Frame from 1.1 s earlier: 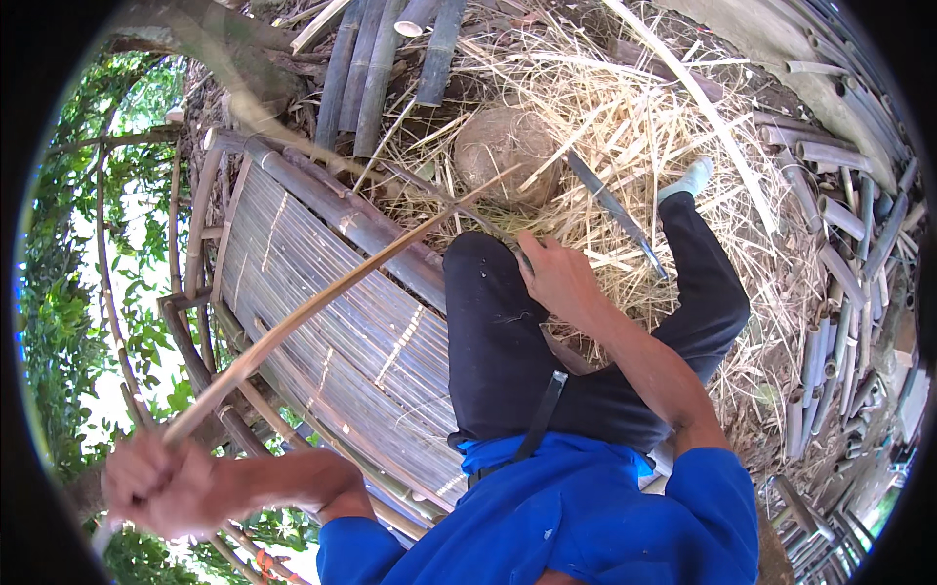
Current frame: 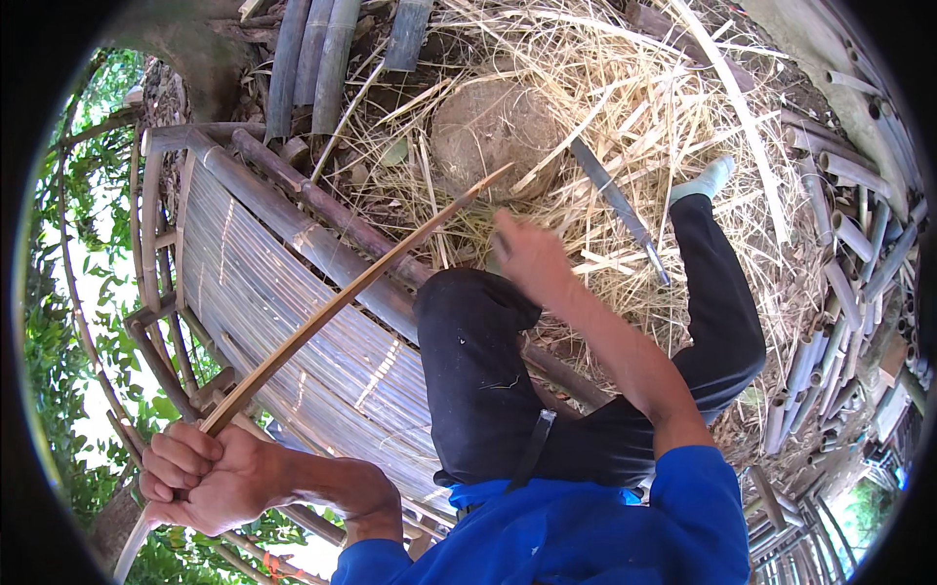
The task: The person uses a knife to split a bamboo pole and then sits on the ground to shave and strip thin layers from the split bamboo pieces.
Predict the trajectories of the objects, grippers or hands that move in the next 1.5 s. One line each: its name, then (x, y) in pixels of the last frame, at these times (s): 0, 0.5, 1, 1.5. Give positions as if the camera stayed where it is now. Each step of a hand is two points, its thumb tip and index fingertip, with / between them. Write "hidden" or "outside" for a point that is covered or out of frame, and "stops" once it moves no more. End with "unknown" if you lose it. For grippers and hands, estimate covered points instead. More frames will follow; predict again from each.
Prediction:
long thin bamboo strip: (340, 300) (349, 297) (355, 312) (376, 313)
long knife with dark handle: (480, 222) (454, 189) (507, 208) (491, 218)
left hand: (147, 514)/(174, 490) (149, 512)/(182, 501) (193, 572)/(206, 537) outside/(234, 550)
right hand: (493, 238)/(498, 225) (517, 229)/(516, 220) (525, 231)/(534, 219) (517, 249)/(524, 236)

